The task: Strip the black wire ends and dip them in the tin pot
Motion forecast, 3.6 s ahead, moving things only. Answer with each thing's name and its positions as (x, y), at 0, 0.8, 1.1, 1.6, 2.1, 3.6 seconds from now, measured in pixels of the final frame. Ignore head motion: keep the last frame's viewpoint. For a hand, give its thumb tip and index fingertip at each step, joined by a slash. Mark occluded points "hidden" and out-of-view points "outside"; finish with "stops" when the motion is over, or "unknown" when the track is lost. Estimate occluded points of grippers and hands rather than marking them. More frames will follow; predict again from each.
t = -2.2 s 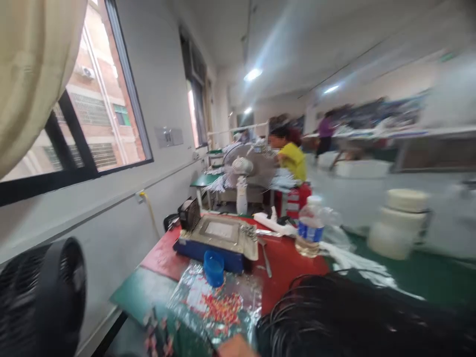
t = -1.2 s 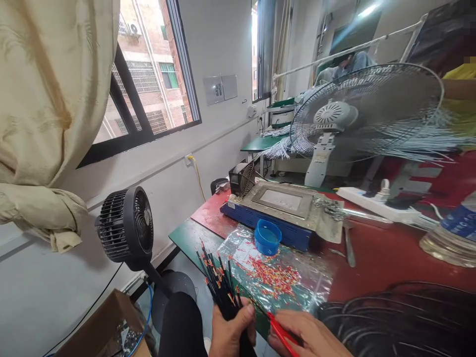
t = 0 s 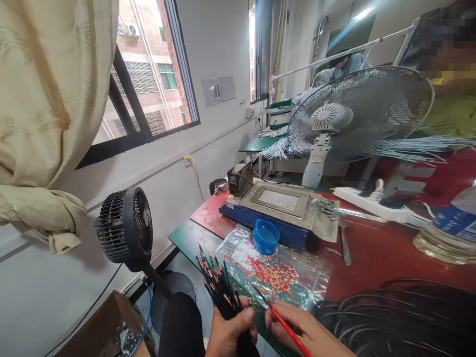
bundle of black wires: (223, 293) (236, 302) (239, 302) (238, 299) (241, 301) (233, 298)
red-handled scissors: (281, 320) (289, 318) (290, 320) (291, 318) (290, 322) (287, 319)
single black wire: hidden (245, 293) (249, 295) (250, 293) (255, 300) (243, 291)
left hand: (252, 308)/(246, 303) (269, 330)/(272, 335) (270, 329)/(275, 337) (267, 322)/(274, 340) (273, 336)/(279, 349) (262, 314)/(267, 323)
right hand: (265, 320)/(271, 336) (272, 314)/(285, 347) (273, 312)/(278, 350) (272, 310)/(276, 350) (273, 317)/outside (264, 313)/(270, 339)

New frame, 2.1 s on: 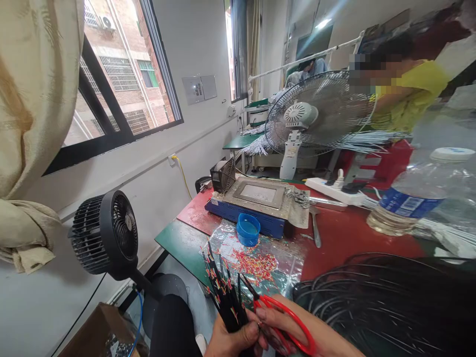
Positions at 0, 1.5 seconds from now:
single black wire: (239, 293) (228, 286)
left hand: (256, 325)/(262, 336) (246, 305)/(251, 313)
right hand: (255, 307)/(266, 345) (247, 304)/(254, 327)

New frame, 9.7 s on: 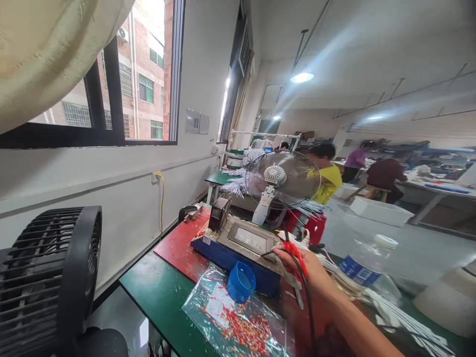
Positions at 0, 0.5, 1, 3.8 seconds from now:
red-handled scissors: hidden (269, 286) (296, 298) hidden
single black wire: hidden (276, 324) (305, 322) hidden

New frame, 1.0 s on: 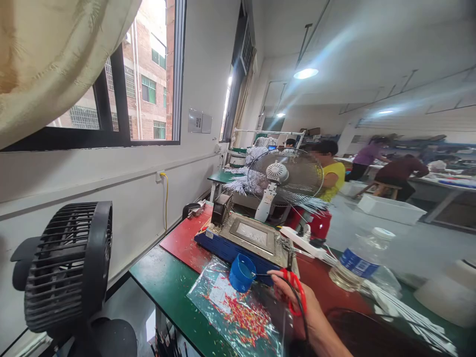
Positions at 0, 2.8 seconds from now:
bundle of black wires: (167, 346) outside
left hand: (180, 285)/(190, 278) outside

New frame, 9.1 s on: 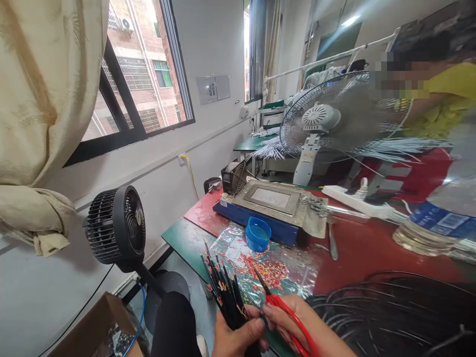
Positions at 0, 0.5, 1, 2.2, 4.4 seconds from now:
bundle of black wires: (227, 296) (230, 298) (231, 300) (230, 300) (202, 305)
single black wire: hidden (246, 301) (249, 305) (247, 303) (271, 316)
left hand: (261, 322)/(260, 318) (260, 321)/(265, 327) (262, 323)/(266, 327) (261, 321)/(265, 328) (217, 305)/(226, 311)
right hand: (261, 303)/(269, 335) (262, 302)/(270, 336) (264, 300)/(271, 338) (261, 302)/(268, 334) (270, 288)/(262, 274)

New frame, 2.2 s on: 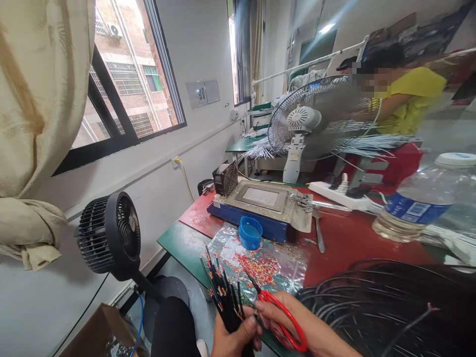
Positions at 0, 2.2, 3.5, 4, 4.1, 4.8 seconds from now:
bundle of black wires: (225, 299) (199, 308) hidden (191, 279) stops
red-handled scissors: (272, 303) (266, 296) (266, 218) (284, 183) stops
single black wire: (241, 301) (262, 312) (274, 248) (299, 214) stops
left hand: (254, 318)/(259, 324) (213, 306)/(223, 312) unknown
right hand: (254, 298)/(262, 330) (260, 284)/(253, 271) (256, 211)/(261, 219) (270, 180)/(277, 186) (272, 181)/(278, 186) (273, 184)/(277, 188)

